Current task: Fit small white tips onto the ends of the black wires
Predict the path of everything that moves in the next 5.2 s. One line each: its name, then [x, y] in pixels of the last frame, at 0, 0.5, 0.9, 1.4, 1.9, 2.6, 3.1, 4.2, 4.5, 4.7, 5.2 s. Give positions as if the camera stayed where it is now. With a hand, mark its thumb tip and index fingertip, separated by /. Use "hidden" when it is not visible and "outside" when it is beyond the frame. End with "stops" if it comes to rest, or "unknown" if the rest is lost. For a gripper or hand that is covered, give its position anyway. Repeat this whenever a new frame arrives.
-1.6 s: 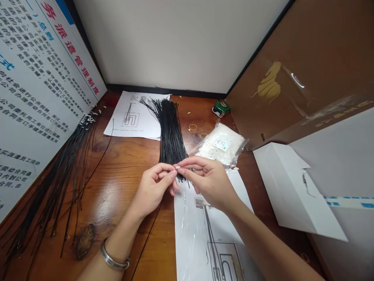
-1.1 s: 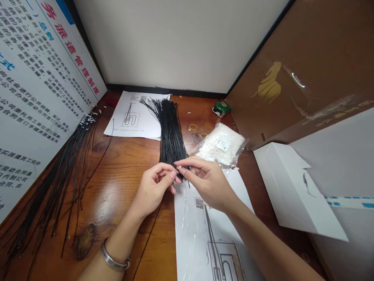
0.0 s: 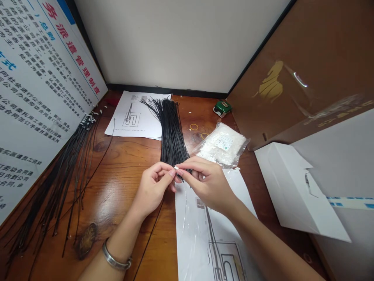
thin black wire: [155, 223] [155, 224] [149, 223] [149, 223] [146, 224] [145, 224] [147, 224] [145, 224] stops
small white tip: [176, 168] [176, 170] [177, 171] [178, 170] [179, 172] [181, 171] [180, 173] [179, 172] [179, 172] [179, 172] [192, 160]
right hand: [180, 171]/[175, 171] [182, 172]/[175, 176] [181, 171]/[176, 176] [181, 171]/[180, 174] [181, 174]/[182, 178] [184, 172]/[184, 176] [184, 175]/[183, 178] [183, 173]/[182, 177] [183, 174]/[182, 177] [183, 174]/[181, 177] [194, 161]/[195, 163]

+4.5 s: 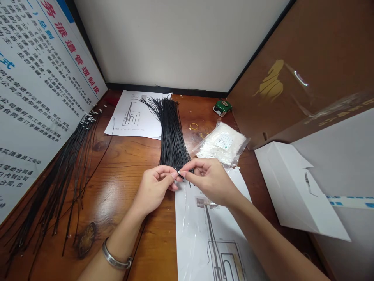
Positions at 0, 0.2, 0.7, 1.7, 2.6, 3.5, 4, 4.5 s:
small white tip: [179, 172] [179, 172] [192, 159] hidden hidden hidden hidden hidden
left hand: [182, 173]/[180, 178] [181, 173]/[180, 178] [181, 172]/[177, 170] [73, 156]/[97, 138] [175, 171]/[176, 178] [179, 173]/[178, 180] [179, 173]/[178, 180] [174, 173]/[177, 168]
right hand: [183, 173]/[182, 177] [183, 174]/[181, 176] [194, 160]/[195, 162] unknown

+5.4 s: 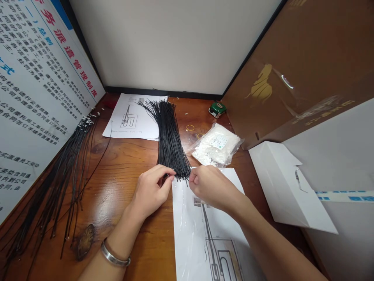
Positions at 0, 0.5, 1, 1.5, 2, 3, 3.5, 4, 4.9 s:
thin black wire: hidden [178, 192] [194, 208] [146, 222] [151, 221] [156, 220] [158, 221] [156, 220] [151, 220]
left hand: [171, 177]/[176, 177] [178, 187]/[188, 186] [181, 194]/[188, 186] [171, 169]/[172, 170] [179, 184]/[168, 181] [171, 167]/[173, 166] [179, 176]/[178, 188] [174, 171]/[178, 167] [172, 171]/[175, 172]
right hand: [198, 184]/[195, 190] [189, 200]/[187, 204] [185, 179]/[178, 182] [171, 219]/[160, 219] [182, 179]/[170, 165] [179, 177]/[175, 176] [179, 166]/[178, 168] [177, 170]/[174, 169] [177, 167]/[177, 167]

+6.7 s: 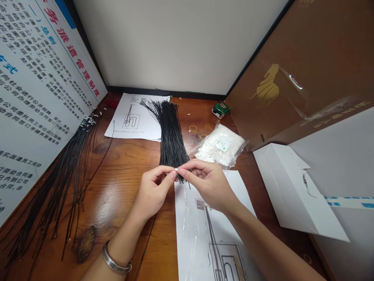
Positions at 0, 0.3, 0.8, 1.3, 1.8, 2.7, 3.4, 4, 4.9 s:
thin black wire: [153, 223] [153, 223] [149, 224] [147, 224] [147, 224] [146, 227] [155, 223] [156, 222] [151, 223]
small white tip: [176, 169] [176, 170] [176, 173] [176, 173] [177, 174] [178, 178] [180, 174] stops
left hand: [176, 172]/[179, 176] [176, 173]/[180, 176] [176, 175]/[179, 181] [176, 176]/[178, 182] [177, 176]/[179, 182] [178, 179]/[178, 186] [180, 177]/[182, 181] stops
right hand: [178, 170]/[176, 173] [182, 171]/[179, 176] [183, 176]/[178, 179] [183, 175]/[179, 180] [180, 175]/[180, 178] [182, 178]/[182, 184] [183, 174]/[183, 179] stops

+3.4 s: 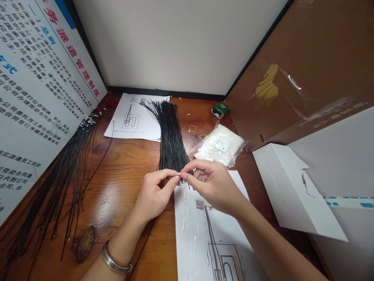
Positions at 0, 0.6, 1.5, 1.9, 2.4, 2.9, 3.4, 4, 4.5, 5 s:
left hand: [179, 177]/[182, 181] [179, 176]/[180, 180] [179, 176]/[179, 180] [177, 174]/[179, 177] stops

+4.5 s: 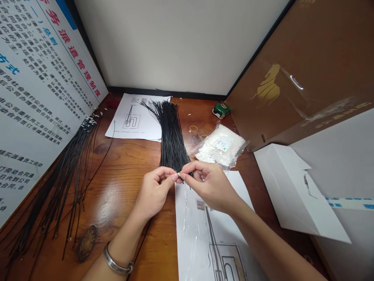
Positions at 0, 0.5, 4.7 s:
left hand: [178, 175]/[179, 178] [178, 171]/[178, 176] [108, 153]/[107, 148]
right hand: [183, 175]/[182, 179] [180, 174]/[179, 175] [229, 198]/[212, 184]

